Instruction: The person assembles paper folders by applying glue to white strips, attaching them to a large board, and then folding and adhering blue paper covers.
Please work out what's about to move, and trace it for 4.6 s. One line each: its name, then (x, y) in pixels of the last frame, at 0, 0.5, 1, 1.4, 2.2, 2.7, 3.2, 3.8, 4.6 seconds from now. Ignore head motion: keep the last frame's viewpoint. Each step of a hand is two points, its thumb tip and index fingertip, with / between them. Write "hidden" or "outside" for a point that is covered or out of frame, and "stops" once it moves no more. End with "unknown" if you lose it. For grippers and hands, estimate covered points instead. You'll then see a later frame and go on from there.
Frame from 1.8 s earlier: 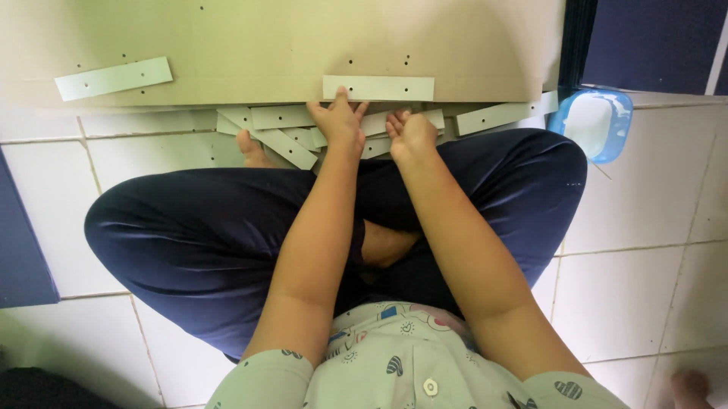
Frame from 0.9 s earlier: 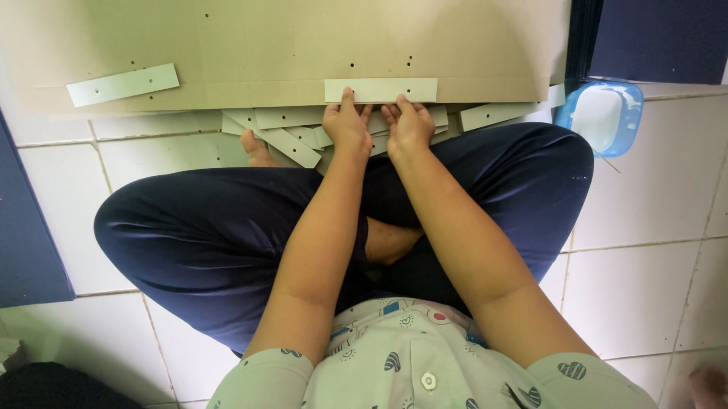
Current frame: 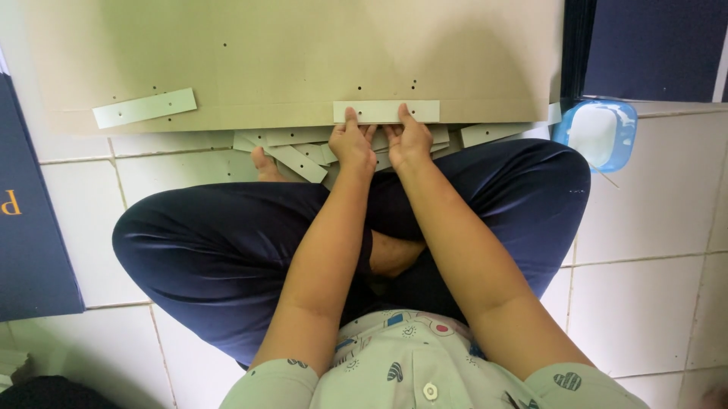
left hand: (347, 107)/(353, 114) (350, 100)/(357, 112) (345, 104)/(355, 113) (336, 107)/(350, 113) (361, 100)/(362, 110) (363, 114)/(359, 129) (336, 76)/(336, 74) (103, 135)/(102, 129) (97, 133)/(117, 110)
right hand: (402, 99)/(406, 108) (404, 98)/(408, 109) (420, 97)/(416, 106) (447, 110)/(430, 107) (410, 94)/(419, 104) (437, 96)/(449, 108) (356, 86)/(359, 78) (94, 128)/(90, 126) (175, 104)/(148, 87)

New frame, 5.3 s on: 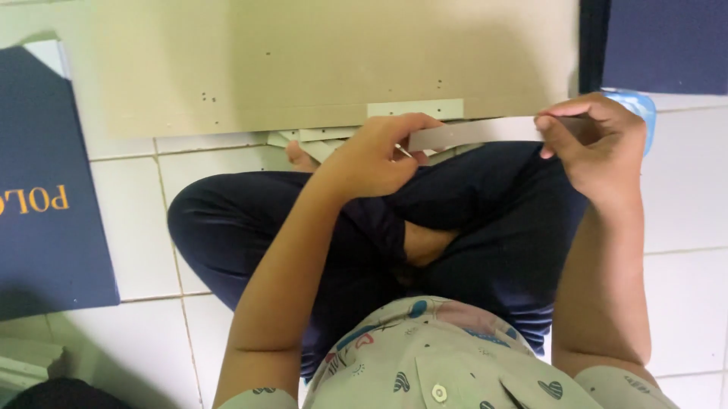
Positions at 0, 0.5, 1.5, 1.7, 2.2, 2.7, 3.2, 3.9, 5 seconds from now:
white cardboard strip with two holes: (483, 131) (604, 199) (609, 189) (608, 188) (609, 186) (608, 188) (610, 180) (596, 188) (598, 187)
thin glue applicator stick: (637, 170) (637, 170) (659, 113) (644, 108) (647, 107) (638, 113) (704, 151) (657, 188) (662, 195)
left hand: (413, 155)/(441, 135) (568, 185)/(570, 181) (567, 178)/(572, 173) (566, 178)/(572, 171) (565, 176)/(571, 170) (565, 178)/(570, 172) (569, 173)/(570, 169) (556, 182)/(561, 172) (557, 183)/(563, 173)
right hand: (539, 116)/(550, 120) (682, 186)/(693, 183) (686, 122)/(674, 123) (670, 115)/(660, 115) (679, 120)/(670, 123) (666, 118)/(655, 123) outside (697, 190)/(696, 191) (706, 196)/(703, 198)

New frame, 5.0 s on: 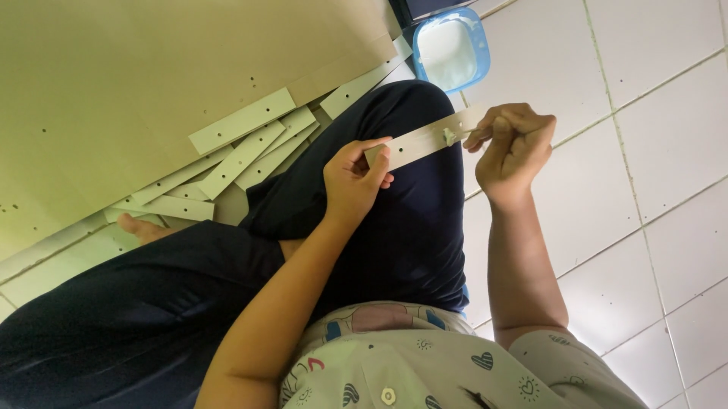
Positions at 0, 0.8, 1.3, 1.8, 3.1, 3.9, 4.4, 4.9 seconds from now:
thin glue applicator stick: (470, 133) (439, 133) (450, 130) (466, 125) (428, 139) (472, 113) (465, 132) (466, 135)
right hand: (508, 118)/(506, 122) (467, 121)/(461, 125) (465, 115)/(469, 121) (492, 105)/(502, 115) (443, 117)/(455, 128) (502, 95)/(511, 108) (490, 113)/(500, 126) (493, 117)/(502, 127)

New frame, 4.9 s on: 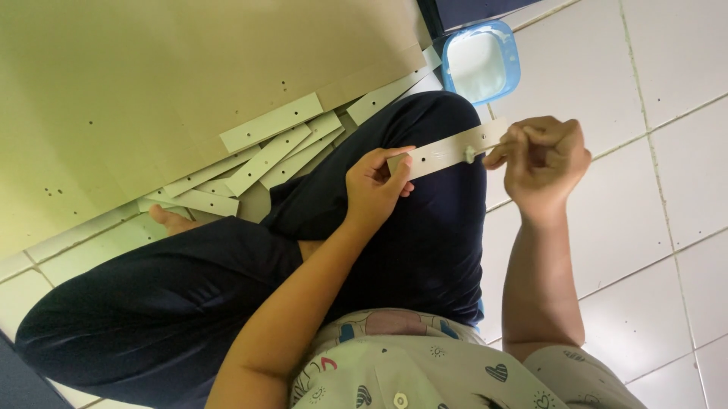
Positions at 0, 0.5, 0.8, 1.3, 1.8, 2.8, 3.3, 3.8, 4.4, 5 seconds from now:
white cardboard strip with two holes: (449, 150) (443, 153) (442, 154) (445, 153) (446, 153) (451, 152) (477, 94) (474, 75) (482, 66) (277, 118)
thin glue applicator stick: (493, 147) (476, 140) (459, 146) (490, 133) (483, 147) (525, 135) (567, 66) (521, 59) stops
left hand: (408, 162)/(411, 150) (407, 162)/(410, 151) (407, 162)/(410, 151) (405, 161)/(409, 150) (406, 160)/(409, 149) (407, 160)/(412, 152) (433, 91)/(438, 91) (436, 55)/(443, 57) (433, 48)/(440, 52) (191, 120)/(206, 96)
right hand: (522, 130)/(531, 140) (512, 115)/(520, 126) (485, 128)/(500, 136) (531, 109)/(543, 119) (515, 125)/(527, 131) (565, 117)/(578, 132) (606, 71)/(608, 76) (540, 57)/(547, 54) (508, 97)/(538, 70) (335, 120)/(365, 113)

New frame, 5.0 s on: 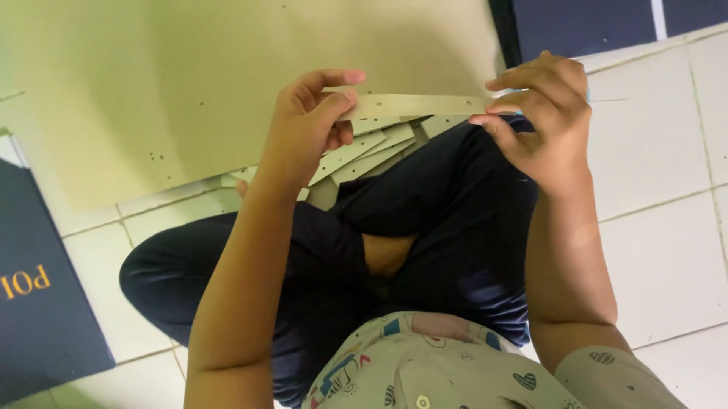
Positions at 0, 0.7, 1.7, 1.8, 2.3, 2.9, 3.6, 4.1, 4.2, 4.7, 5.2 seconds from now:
white cardboard strip with two holes: (419, 105) (138, 191) (166, 139) (174, 132) (150, 160) (147, 164) (157, 177) (166, 181) stops
left hand: (351, 94)/(365, 78) (78, 202)/(92, 200) (125, 193)/(125, 188) (142, 196)/(142, 193) (144, 189)/(153, 187) (141, 187)/(160, 190) (139, 193)/(158, 194) (134, 195)/(157, 193) (134, 194)/(157, 193) (139, 191)/(160, 193) (146, 192)/(163, 191)
right hand: (467, 114)/(495, 112) (177, 178)/(194, 172) (189, 149)/(188, 132) (197, 144)/(197, 127) (175, 169)/(176, 145) (172, 174)/(174, 151) (178, 183)/(179, 159) (181, 187)/(179, 164) stops

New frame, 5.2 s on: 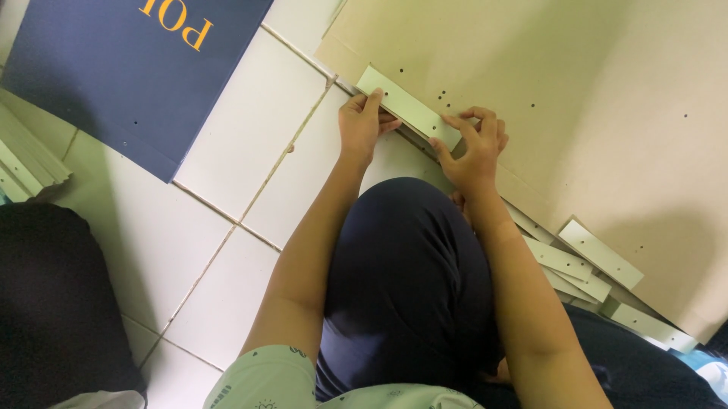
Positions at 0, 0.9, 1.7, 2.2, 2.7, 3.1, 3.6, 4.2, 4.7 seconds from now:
right hand: (427, 138)/(444, 118) (430, 138)/(446, 119) (434, 140)/(440, 129) (431, 144)/(436, 130) (424, 127)/(415, 107) (422, 131)/(413, 111) (417, 136)/(405, 115) (424, 143)/(415, 123) (440, 160)/(434, 141)

